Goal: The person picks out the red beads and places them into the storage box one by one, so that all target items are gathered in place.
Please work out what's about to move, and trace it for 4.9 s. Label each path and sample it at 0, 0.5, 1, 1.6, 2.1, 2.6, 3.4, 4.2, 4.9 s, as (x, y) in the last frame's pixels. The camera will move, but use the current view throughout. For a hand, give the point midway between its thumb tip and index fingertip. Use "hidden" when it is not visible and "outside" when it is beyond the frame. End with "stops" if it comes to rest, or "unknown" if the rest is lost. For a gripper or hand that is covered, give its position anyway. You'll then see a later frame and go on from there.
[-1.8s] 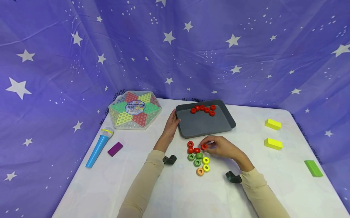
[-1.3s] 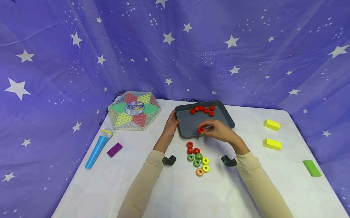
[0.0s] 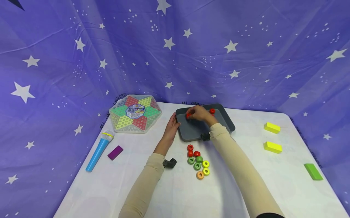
red ring bead: (197, 154) (197, 154) (197, 154) (197, 154) (197, 154) (197, 153) (195, 153) (202, 126) (201, 118)
right hand: (189, 117) (187, 118) (188, 116) (192, 122) (197, 146) (196, 154) (194, 157) (202, 127) (201, 116)

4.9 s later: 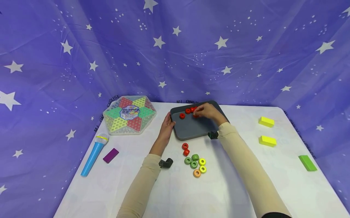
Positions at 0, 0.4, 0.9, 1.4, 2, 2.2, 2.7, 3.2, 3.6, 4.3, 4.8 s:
red ring bead: (185, 146) (185, 146) (185, 146) (185, 146) (185, 146) (185, 146) (184, 147) (187, 148) (191, 142) (209, 114) (211, 110)
right hand: (195, 114) (194, 114) (194, 112) (193, 110) (190, 140) (189, 145) (185, 149) (186, 151) (191, 144) (212, 115) (213, 111)

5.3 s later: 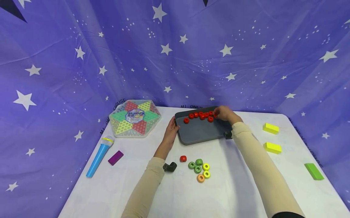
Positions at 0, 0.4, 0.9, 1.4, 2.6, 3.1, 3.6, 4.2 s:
red ring bead: (183, 159) (183, 159) (183, 159) (183, 159) (181, 155) (184, 145) (194, 119) (192, 121)
right hand: (217, 117) (216, 117) (210, 116) (189, 143) (182, 160) (185, 146) (195, 116) (192, 119)

